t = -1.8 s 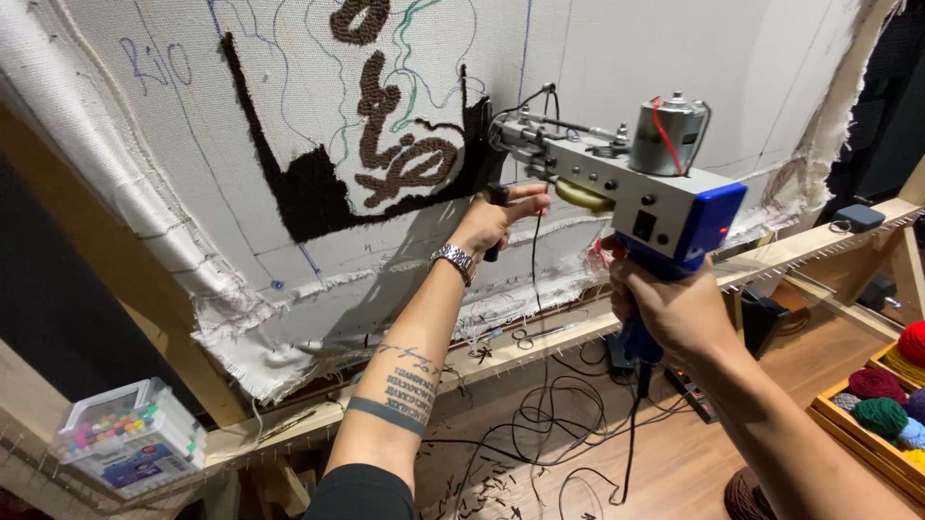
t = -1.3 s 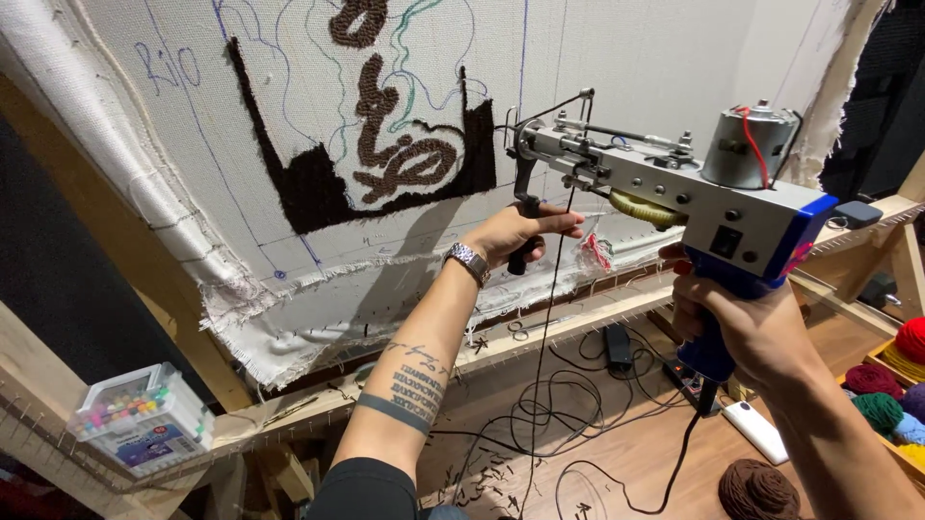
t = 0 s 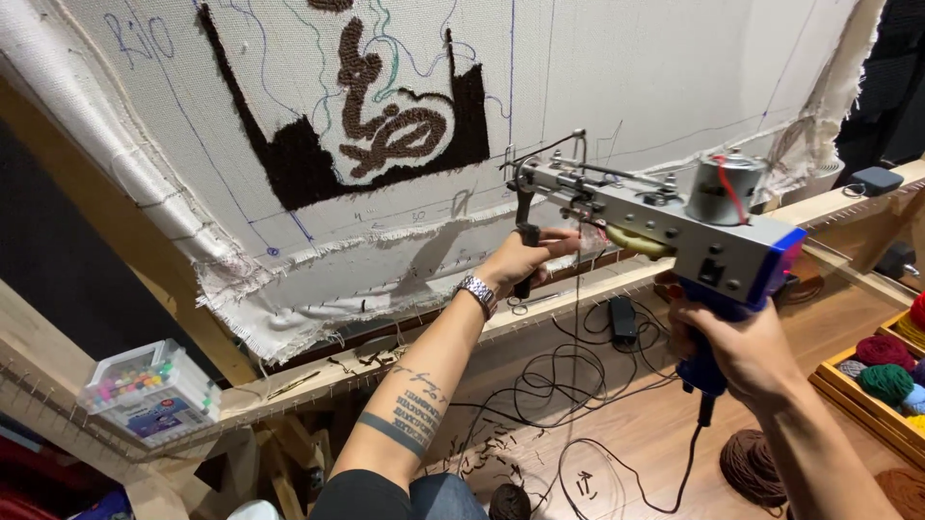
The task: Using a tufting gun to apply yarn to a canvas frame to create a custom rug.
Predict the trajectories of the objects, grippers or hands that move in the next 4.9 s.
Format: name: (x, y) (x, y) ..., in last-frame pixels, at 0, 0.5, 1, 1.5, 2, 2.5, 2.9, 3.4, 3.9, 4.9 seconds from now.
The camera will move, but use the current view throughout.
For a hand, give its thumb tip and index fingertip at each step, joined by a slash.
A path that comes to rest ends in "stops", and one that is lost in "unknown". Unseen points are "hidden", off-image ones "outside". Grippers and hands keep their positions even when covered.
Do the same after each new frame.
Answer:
blue and silver tufting gun: (682, 235) (650, 224) (643, 222) (597, 217) (587, 216) (590, 212) (592, 210) (586, 212) (586, 204) (583, 197)
left hand: (571, 246)/(579, 235) (561, 233)/(564, 223) (558, 233)/(560, 221) (537, 218)/(529, 209) (529, 211)/(523, 205) (521, 202)/(514, 203) (514, 198)/(509, 211) (516, 191)/(515, 208) (512, 185)/(512, 204) (502, 177)/(503, 193)
right hand: (683, 312)/(686, 298) (646, 288)/(651, 273) (636, 285)/(639, 275) (589, 304)/(606, 272) (571, 282)/(575, 285) (577, 281)/(576, 297) (577, 278)/(575, 300) (575, 273)/(578, 294) (571, 265)/(572, 284) (562, 264)/(560, 280)

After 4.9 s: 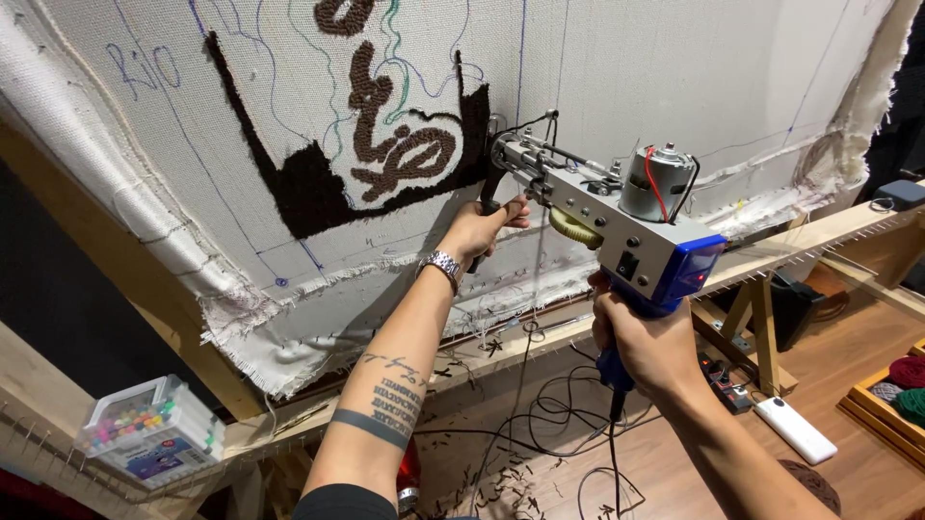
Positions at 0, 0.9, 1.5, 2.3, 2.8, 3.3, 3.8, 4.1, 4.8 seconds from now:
blue and silver tufting gun: (616, 228) (609, 233) (612, 220) (614, 216) (610, 211) (616, 201) (628, 184) (677, 213) (705, 275)
left hand: (523, 205)/(523, 221) (512, 200)/(509, 224) (511, 190)/(508, 213) (508, 178)/(506, 199) (507, 174)/(503, 195) (502, 156)/(501, 179) (515, 144)/(512, 168) (545, 198)/(563, 178) (610, 261)/(588, 248)
right hand: (598, 307)/(597, 327) (585, 306)/(584, 336) (585, 297)/(581, 316) (589, 291)/(575, 277) (583, 278)/(569, 267) (575, 265)/(565, 260) (594, 262)/(586, 250) (658, 290)/(651, 266) (710, 353)/(702, 345)

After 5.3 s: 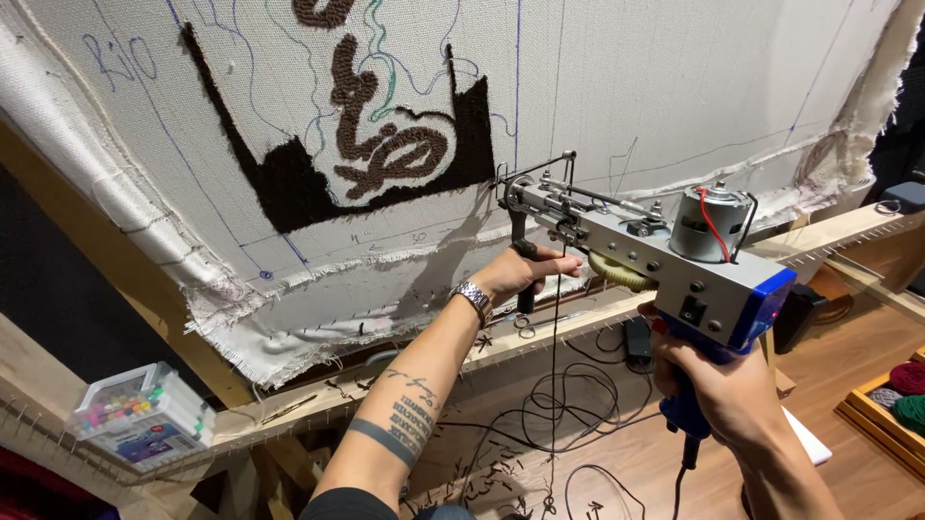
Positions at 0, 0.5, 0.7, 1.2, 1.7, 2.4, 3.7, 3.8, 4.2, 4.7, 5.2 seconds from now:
blue and silver tufting gun: (663, 267) (642, 261) (614, 267) (595, 261) (594, 249) (599, 237) (735, 287) (748, 286) (768, 289) (776, 292) (767, 286)
left hand: (575, 262)/(581, 265) (566, 253)/(570, 253) (547, 247)/(548, 249) (521, 235)/(514, 240) (522, 223)/(513, 234) (525, 211)/(511, 230) (583, 269)/(578, 279) (548, 239)/(532, 229) (499, 183)/(501, 184) (513, 199)/(494, 181) (525, 226)/(516, 223)
right hand: (660, 341)/(655, 327) (638, 329)/(632, 305) (606, 335)/(617, 345) (582, 332)/(574, 340) (576, 330)/(565, 352) (581, 317)/(574, 340) (730, 366)/(743, 376) (745, 365)/(755, 370) (761, 365)/(769, 400) (763, 363)/(773, 393) (753, 360)/(762, 383)

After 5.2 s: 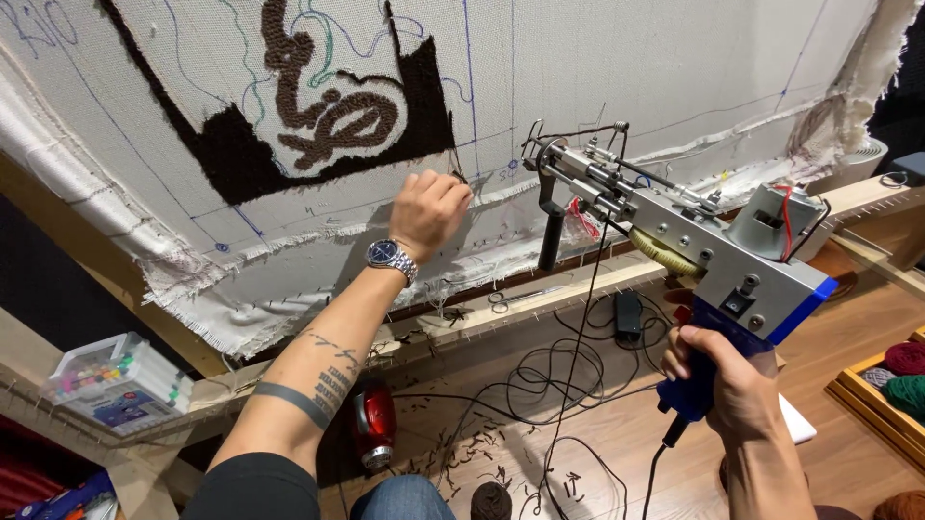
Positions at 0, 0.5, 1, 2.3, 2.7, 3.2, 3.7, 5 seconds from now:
blue and silver tufting gun: (699, 256) (693, 258) (695, 262) (700, 268) (646, 288) (532, 320) (510, 312) (404, 241)
left hand: (472, 195)/(464, 192) (459, 150)/(455, 159) (476, 214)/(473, 214) (487, 223)/(464, 264) (513, 303)/(508, 263) (430, 339)/(436, 339) (385, 344)/(377, 338) (330, 324)/(342, 310)
right hand: (681, 331)/(688, 355) (679, 333)/(682, 344) (683, 338)/(680, 364) (690, 346)/(695, 343) (656, 370)/(646, 351) (558, 366)/(551, 342) (540, 316)/(549, 303) (426, 288)/(431, 288)

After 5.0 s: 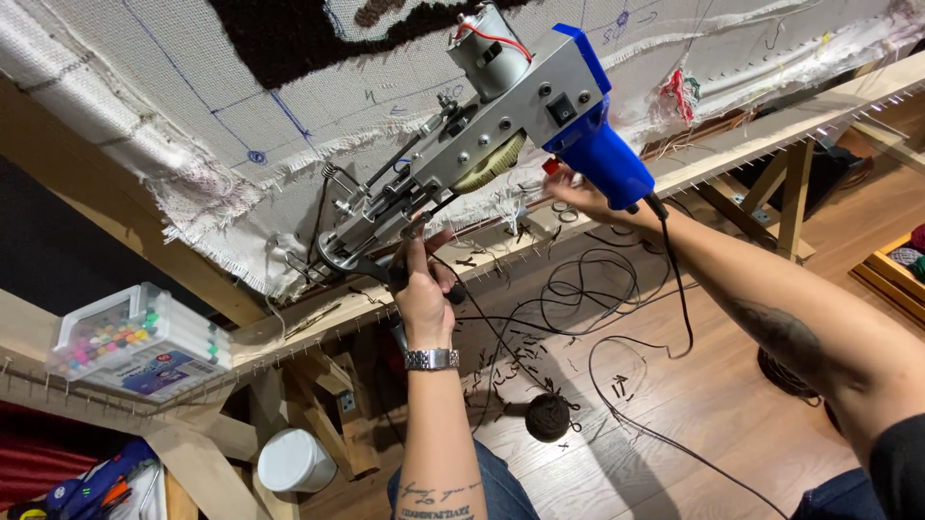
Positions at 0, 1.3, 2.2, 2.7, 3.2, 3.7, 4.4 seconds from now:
blue and silver tufting gun: (499, 130) (488, 142) (549, 192) (563, 180) (534, 194) (493, 211) (474, 221)
left hand: (413, 244)/(423, 227) (399, 250)/(417, 248) (428, 253)/(423, 264) (432, 242)/(444, 250) (400, 256)/(423, 258) (364, 273)/(380, 281) (353, 285)/(366, 294)
right hand: (552, 185)/(546, 187) (505, 239)/(514, 238) (529, 251)/(534, 245) (529, 255)/(525, 247) (488, 261)/(496, 264) (452, 268)/(464, 251) (497, 291)/(499, 287)

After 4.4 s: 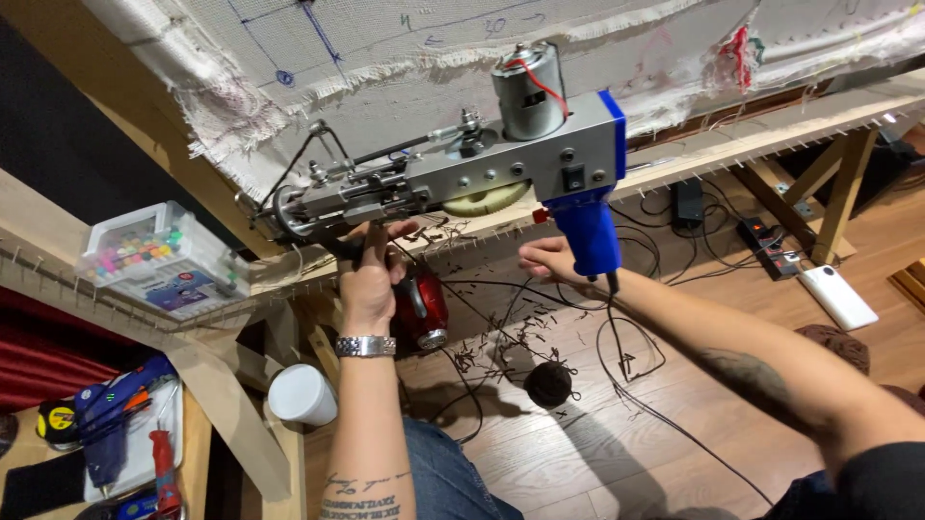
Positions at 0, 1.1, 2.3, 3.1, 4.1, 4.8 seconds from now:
blue and silver tufting gun: (506, 170) (481, 174) (571, 158) (691, 150) (718, 155) (904, 128)
left hand: (376, 225)/(389, 235) (349, 243)/(356, 251) (423, 223)/(433, 227) (546, 213)/(544, 230) (575, 214)/(573, 204) (689, 156)/(671, 194)
right hand: (519, 251)/(521, 248) (505, 253)/(515, 251) (572, 221)/(566, 260) (712, 193)/(711, 194) (755, 206)/(719, 212) (909, 223)/(898, 217)

